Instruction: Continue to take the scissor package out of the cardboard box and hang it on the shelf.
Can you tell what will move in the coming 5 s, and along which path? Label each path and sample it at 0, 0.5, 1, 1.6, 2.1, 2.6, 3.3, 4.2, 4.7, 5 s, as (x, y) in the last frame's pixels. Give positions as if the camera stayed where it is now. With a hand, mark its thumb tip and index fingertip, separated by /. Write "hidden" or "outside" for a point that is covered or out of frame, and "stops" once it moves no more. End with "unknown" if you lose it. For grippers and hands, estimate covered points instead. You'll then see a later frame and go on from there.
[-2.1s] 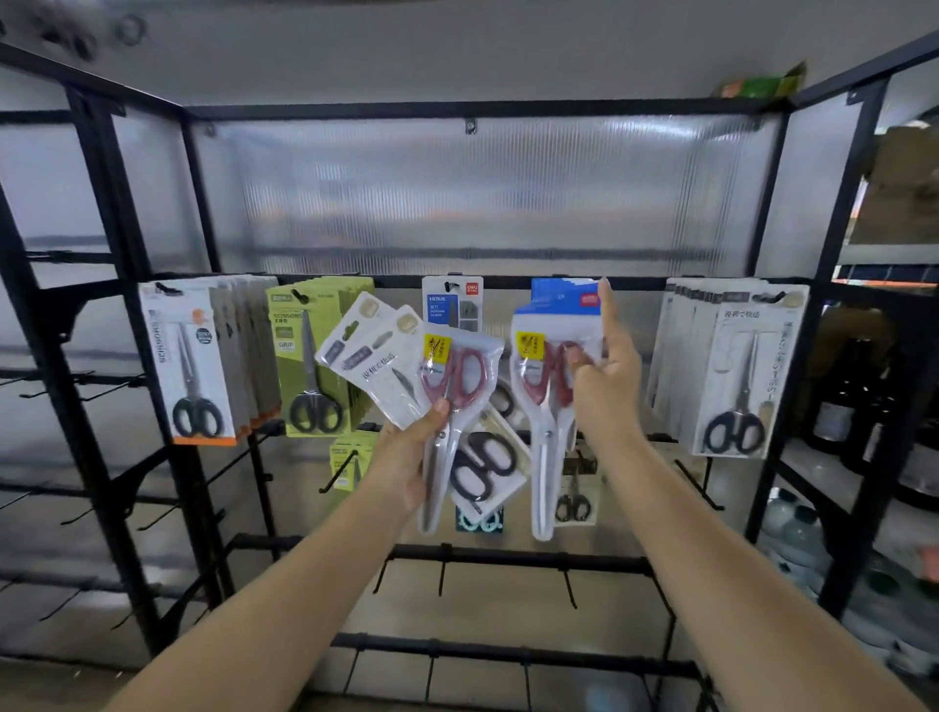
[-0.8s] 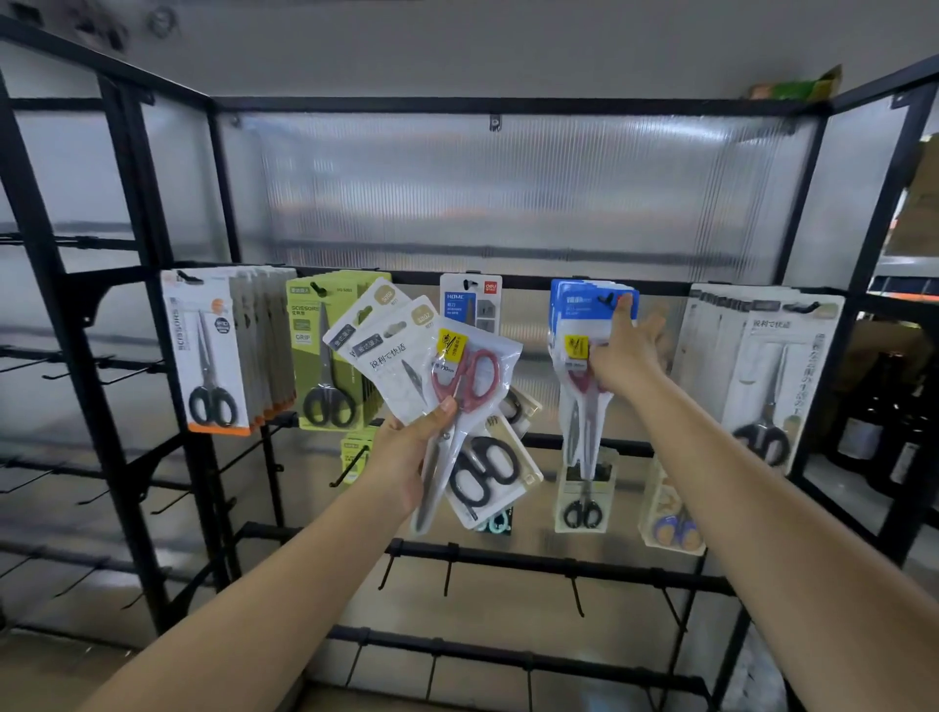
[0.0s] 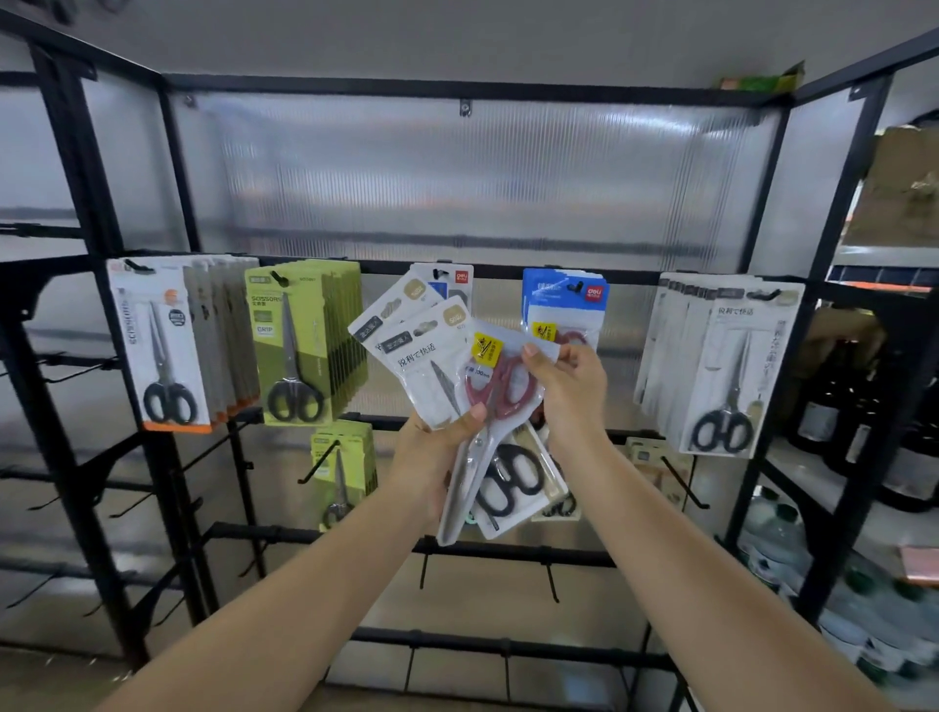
red-handled scissors pouch: (490, 407) (573, 372) (570, 370) (570, 354) stops
white card of black scissors: (467, 423) (456, 435) (444, 439) (483, 462) (759, 382) (752, 378) hidden hidden hidden hidden
white card of black scissors: (392, 308) (385, 317) (371, 319) (420, 393) (577, 407) (581, 407) (707, 381) (750, 383) (755, 373) hidden
left hand: (484, 409)/(482, 390) (445, 398)/(448, 392) (431, 405)/(436, 398) (460, 435)/(464, 432) (578, 421)/(588, 410) (580, 417)/(589, 407) (669, 412)/(641, 435) (674, 410)/(663, 414) (514, 551)/(507, 555) (398, 697)/(394, 701)
right hand: (523, 349)/(535, 349) (603, 302)/(613, 252) (580, 340)/(585, 283) (490, 451)/(504, 440) (791, 374)/(819, 319) (783, 365)/(787, 316) (737, 378)/(777, 309) (781, 375)/(795, 319) (622, 524)/(610, 503) (527, 699)/(524, 691)

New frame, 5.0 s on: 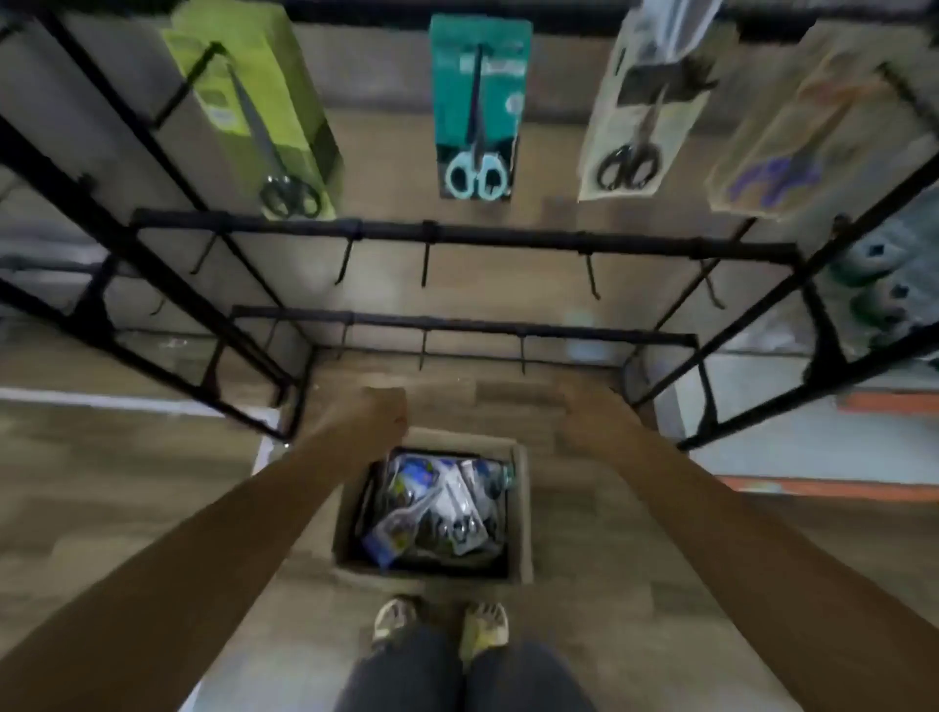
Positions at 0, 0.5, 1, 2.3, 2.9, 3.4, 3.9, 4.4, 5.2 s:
blue-white pouch of black scissors: hidden (494, 489) (494, 489) (450, 485) (457, 503) (404, 455) (394, 261) outside (354, 34)
green card of scissors: hidden hidden hidden (469, 471) (484, 483) (447, 411) (497, 44) hidden outside
white card of black scissors: hidden (457, 513) (457, 513) (422, 530) (433, 561) (378, 584) (381, 509) (317, 277) (213, 304)
white card of black scissors: hidden hidden hidden (406, 508) (404, 514) (314, 497) (181, 339) hidden outside
green card of scissors: hidden hidden hidden hidden (413, 469) (305, 410) outside hidden outside
left hand: (403, 408)/(401, 406) (368, 517)/(365, 520) (386, 534)/(387, 537) (375, 541)/(376, 539) (382, 516)/(380, 520) (321, 481)/(337, 489) (117, 310)/(271, 371) (304, 30)/outside (237, 242)/(280, 114)
right hand: (556, 410)/(551, 398) (483, 513)/(480, 517) (480, 510)/(485, 517) (421, 495)/(433, 492) (429, 510)/(435, 511) (365, 498)/(369, 479) (297, 367)/(299, 283) unknown

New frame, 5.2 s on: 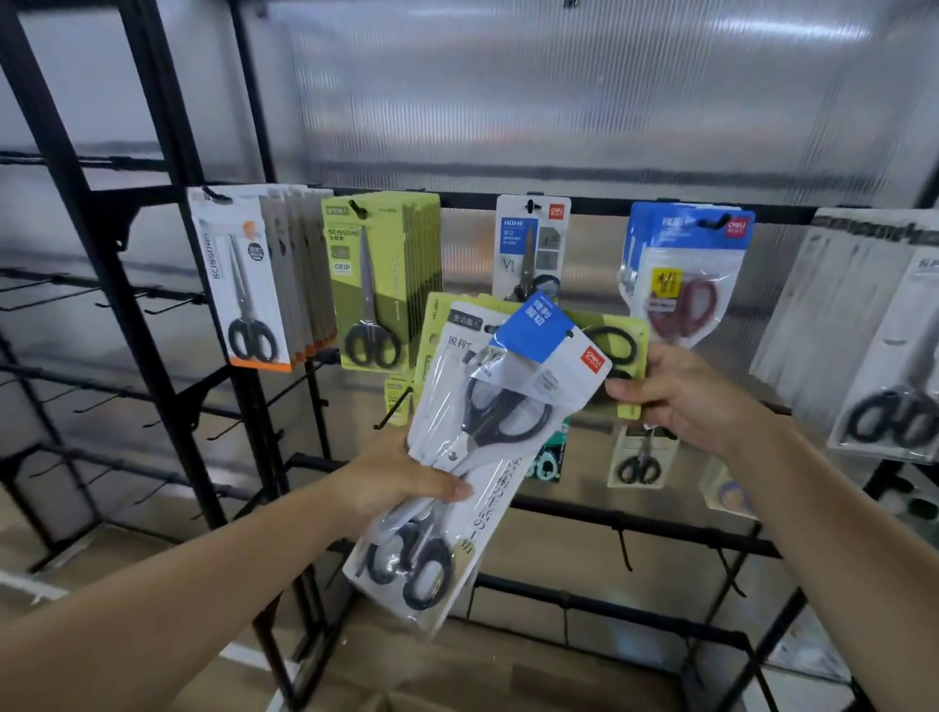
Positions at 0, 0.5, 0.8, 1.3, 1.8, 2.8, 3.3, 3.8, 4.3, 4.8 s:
blue-white pouch of black scissors: (496, 411) (342, 476) (288, 477) (280, 472) (285, 460) (277, 354) (431, 328) (555, 334) (678, 350) (722, 324)
green card of scissors: (605, 352) (439, 487) (404, 485) (403, 496) (408, 443) hidden hidden (405, 410) stops
white card of black scissors: (440, 521) (306, 583) (242, 565) (221, 546) (214, 538) (216, 452) (309, 385) (433, 344) (531, 320) (564, 337)
white card of black scissors: (448, 367) (292, 431) (233, 435) (232, 426) (238, 411) (186, 308) (280, 275) (387, 224) (487, 187) (515, 200)
white card of black scissors: hidden hidden hidden hidden hidden hidden (339, 241) (450, 188) (570, 153) (616, 171)
green card of scissors: (436, 326) (317, 382) (252, 392) (252, 390) (253, 382) (191, 256) (282, 215) (395, 168) (506, 127) (555, 138)
left hand: (467, 498)/(478, 451) (333, 554)/(343, 512) (272, 547)/(277, 505) (250, 520)/(250, 513) (239, 510)/(261, 491) (208, 378)/(240, 363) (297, 357)/(324, 341) (423, 311)/(441, 297) (527, 286)/(538, 279) (569, 301)/(570, 295)
right hand: (605, 391)/(590, 361) (450, 514)/(454, 473) (410, 542)/(424, 520) (379, 555)/(389, 560) (378, 473)/(433, 479) (265, 315)/(262, 298) (423, 284)/(421, 258) (539, 243)/(575, 253) (712, 267)/(710, 269) (760, 225)/(765, 248)

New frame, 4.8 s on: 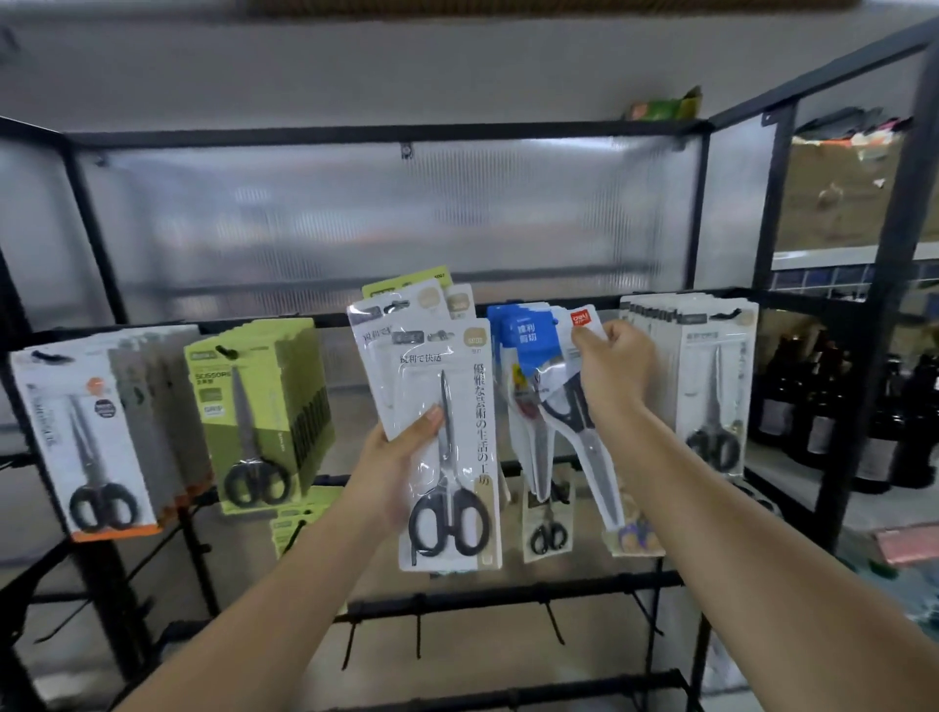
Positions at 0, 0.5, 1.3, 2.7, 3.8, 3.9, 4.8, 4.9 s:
blue-white pouch of black scissors: (572, 404) (581, 393) (594, 356) stops
white card of black scissors: (446, 445) (452, 470) (445, 504) (500, 662) (747, 539) (752, 477) (738, 394) (738, 394)
white card of black scissors: (381, 330) (376, 347) (358, 398) (275, 708) (485, 558) (492, 532) (530, 480) (559, 472)
white card of black scissors: (461, 301) (457, 314) (421, 352) (332, 601) (525, 491) (529, 467) (562, 420) (587, 414)
green card of scissors: (406, 280) (400, 291) (361, 344) (268, 553) (476, 428) (479, 405) (499, 355) (524, 345)
left hand: (444, 414)/(445, 405) (440, 432)/(438, 417) (425, 456)/(428, 443) (282, 703)/(290, 703) (487, 549)/(490, 562) (491, 525)/(497, 544) (528, 476)/(536, 474) (555, 470)/(554, 467)
right hand: (577, 327)/(585, 344) (576, 321)/(586, 340) (434, 475)/(452, 459) (511, 635)/(517, 624) (754, 526)/(781, 484) (756, 460)/(782, 407) (669, 438)/(666, 414) (583, 489)/(596, 471)

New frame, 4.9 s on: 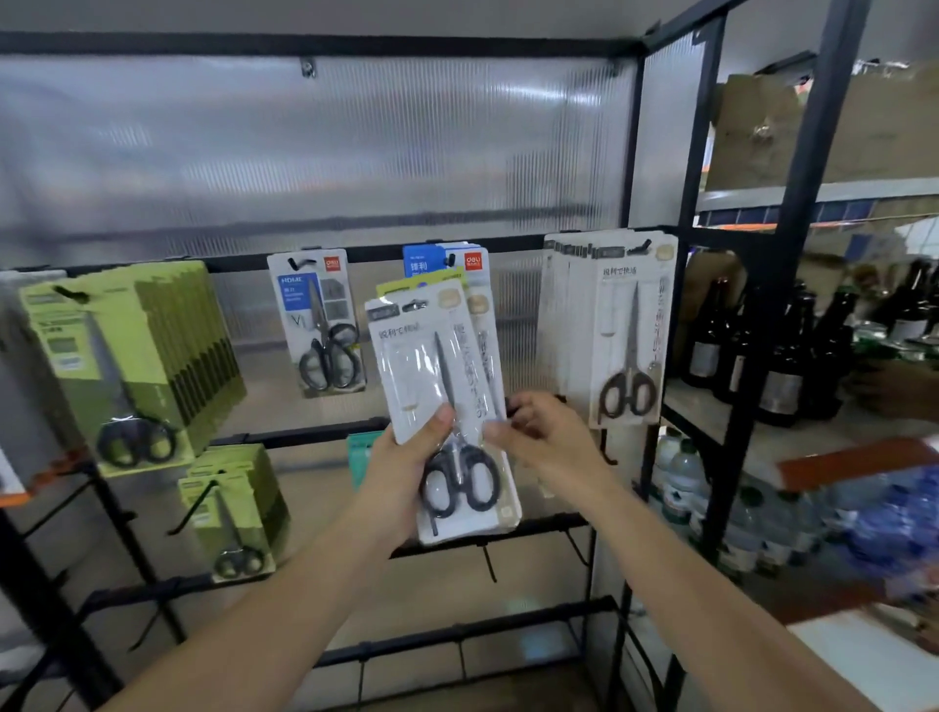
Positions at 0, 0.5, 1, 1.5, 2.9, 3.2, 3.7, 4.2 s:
white card of black scissors: (443, 411) (608, 352) (665, 344) (635, 335) hidden hidden hidden hidden
white card of black scissors: (486, 352) (473, 415) (449, 414) (479, 429) (640, 337) (627, 335) (627, 335) hidden
green card of scissors: (420, 280) (407, 305) (387, 304) (408, 326) (451, 393) (442, 408) (313, 521) (144, 614)
left hand: (452, 411)/(458, 410) (473, 423)/(467, 409) (449, 427)/(448, 409) (480, 444)/(474, 424) (442, 428)/(455, 419) (433, 442)/(443, 432) (316, 557)/(325, 551) (122, 658)/(126, 660)
right hand: (479, 429)/(495, 410) (622, 373)/(640, 338) (692, 344)/(701, 310) (505, 453)/(513, 422) (653, 347)/(679, 296) (649, 392)/(673, 343) (328, 545)/(346, 443) (180, 637)/(203, 546)

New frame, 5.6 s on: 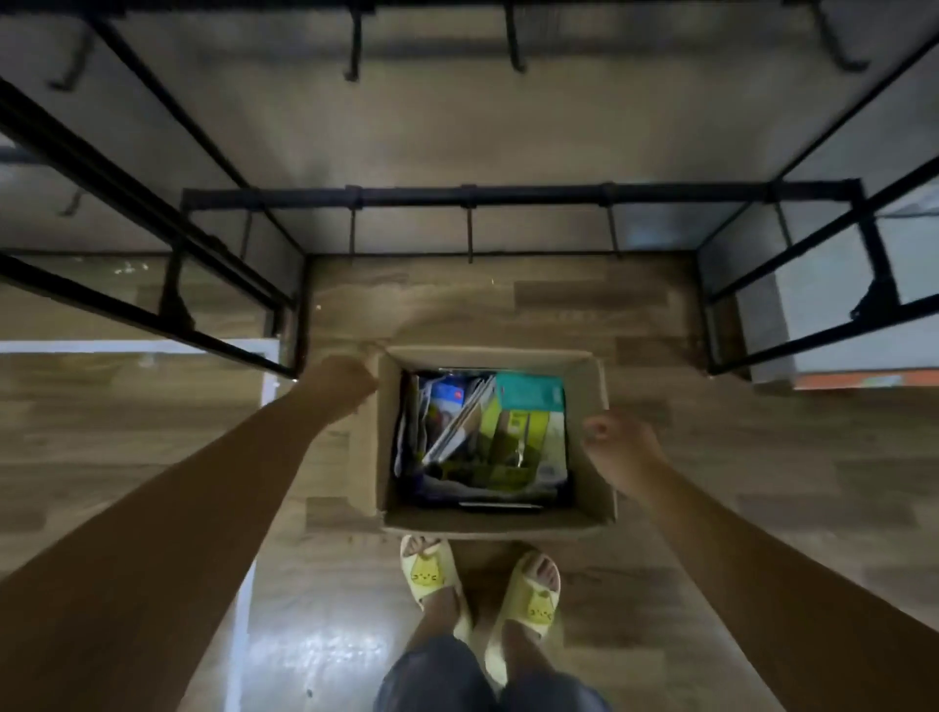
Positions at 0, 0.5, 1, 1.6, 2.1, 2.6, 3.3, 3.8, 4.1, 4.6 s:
teal card of scissors: (530, 392) (530, 392) (520, 399) (581, 425) hidden hidden hidden hidden outside hidden
stack of white scissor cards: (461, 418) (468, 417) (471, 408) (418, 443) hidden hidden hidden hidden hidden hidden
left hand: (368, 386)/(369, 399) (451, 448)/(443, 428) (454, 436)/(452, 414) (405, 484)/(415, 420) unknown
right hand: (589, 442)/(578, 443) (542, 449)/(542, 449) (520, 406)/(525, 403) (562, 438)/(564, 409) unknown

